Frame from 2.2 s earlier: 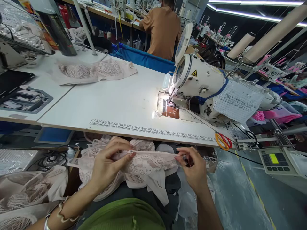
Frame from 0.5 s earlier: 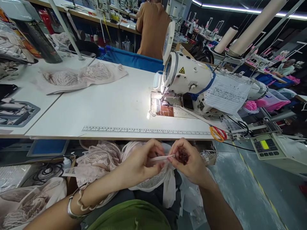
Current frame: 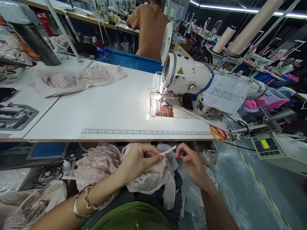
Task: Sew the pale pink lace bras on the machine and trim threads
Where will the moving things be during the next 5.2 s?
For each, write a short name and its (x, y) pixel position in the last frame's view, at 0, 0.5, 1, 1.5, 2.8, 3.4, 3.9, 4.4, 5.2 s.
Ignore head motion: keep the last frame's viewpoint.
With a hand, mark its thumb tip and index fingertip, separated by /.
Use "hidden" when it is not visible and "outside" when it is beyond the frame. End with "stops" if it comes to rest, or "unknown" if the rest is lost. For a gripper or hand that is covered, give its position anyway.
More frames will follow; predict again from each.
pale pink lace bra: (153, 176) (153, 176) (153, 175) (150, 172) (147, 170) (137, 190) (136, 194) outside (115, 204)
orange and black thread snips: (179, 154) (178, 150) (176, 147) hidden (170, 186) (172, 160) (173, 154) (173, 165) (125, 167)
left hand: (166, 156)/(163, 162) (166, 158)/(163, 163) (165, 156)/(162, 161) (142, 163)/(139, 166) (150, 181)/(148, 178) (142, 158)/(122, 165) (139, 162)/(117, 168) (86, 220)/(77, 219) (111, 176)/(113, 177)
right hand: (183, 151)/(178, 160) (163, 155)/(164, 155) (175, 144)/(169, 150) (188, 154)/(186, 159) (163, 170)/(162, 179) (158, 163)/(175, 168) (165, 160)/(174, 164) (159, 172)/(164, 178) (123, 172)/(122, 168)

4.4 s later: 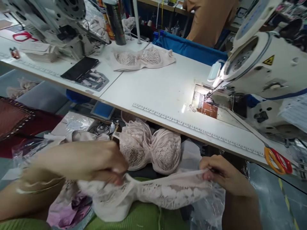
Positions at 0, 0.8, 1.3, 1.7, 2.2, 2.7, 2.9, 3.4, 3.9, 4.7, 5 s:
pale pink lace bra: (144, 192) (146, 174) stops
pale pink lace bra: hidden hidden hidden hidden hidden hidden hidden hidden hidden (153, 137) (146, 185)
orange and black thread snips: (216, 171) (154, 148) (160, 148) (160, 153) (159, 150) (160, 146) (158, 149) (158, 145) (160, 151) (227, 136) (257, 197)
left hand: (131, 175)/(123, 170) (143, 149)/(144, 151) (145, 144)/(145, 147) (141, 154)/(138, 159) (148, 151)/(147, 150) (144, 150)/(147, 150) (142, 151)/(146, 152) (144, 143)/(149, 142) (147, 151)/(148, 152) (150, 110)/(148, 121) (142, 168)/(142, 167)
right hand: (198, 170)/(199, 178) (152, 151)/(152, 147) (159, 149)/(156, 152) (166, 152)/(157, 148) (158, 151)/(156, 148) (156, 148)/(157, 149) (155, 151)/(155, 151) (160, 145)/(155, 142) (163, 149)/(158, 149) (188, 131)/(195, 133) (214, 198)/(222, 191)

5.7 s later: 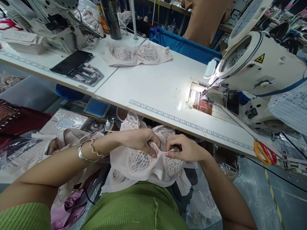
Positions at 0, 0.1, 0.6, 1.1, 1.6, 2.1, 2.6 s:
pale pink lace bra: (154, 162) (156, 162) (157, 159) (156, 162) (157, 164) (163, 166) (161, 167)
orange and black thread snips: (177, 148) (179, 146) (184, 140) (186, 142) (182, 150) (185, 146) (189, 150)
left hand: (159, 159)/(157, 157) (158, 161)/(154, 155) (151, 159)/(152, 144) (151, 162)/(160, 153) (157, 161)/(153, 150) (163, 160)/(161, 157) (166, 150)/(156, 153)
right hand: (163, 156)/(170, 156) (167, 155)/(179, 153) (173, 149)/(180, 146) (175, 149)/(183, 146) (168, 156)/(177, 155) (174, 152)/(180, 154) (180, 157)/(183, 160)

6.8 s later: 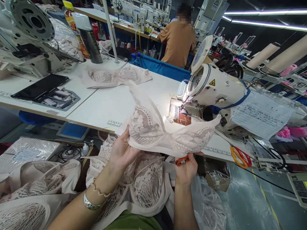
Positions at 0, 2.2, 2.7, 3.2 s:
pale pink lace bra: (168, 135) (130, 190) (134, 184) (135, 169)
orange and black thread snips: (182, 160) (179, 207) (173, 208) (172, 190)
left hand: (130, 125)/(142, 119) (78, 204)/(58, 220) (113, 212)/(129, 173) (126, 177)/(135, 165)
right hand: (193, 150)/(196, 155) (169, 201)/(162, 197) (166, 198)/(166, 197) (165, 179)/(162, 177)

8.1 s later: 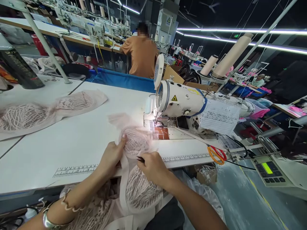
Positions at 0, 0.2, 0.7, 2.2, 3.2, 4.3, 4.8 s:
pale pink lace bra: (137, 163) (135, 164) (156, 148) (156, 151) (157, 149) (152, 145) (155, 144)
orange and black thread snips: (141, 160) (145, 159) hidden (157, 138) (160, 135) (165, 147) (164, 138)
left hand: (131, 134)/(125, 150) (120, 132)/(114, 134) (156, 150)/(160, 140) (156, 142)/(156, 130) (151, 142)/(158, 137) (154, 139)/(152, 140) (154, 136)/(152, 139)
right hand: (138, 161)/(146, 166) (140, 161)/(145, 170) (170, 135)/(167, 138) (161, 134)/(155, 129) (164, 136)/(156, 131) (161, 140)/(165, 147) (168, 138)/(157, 129)

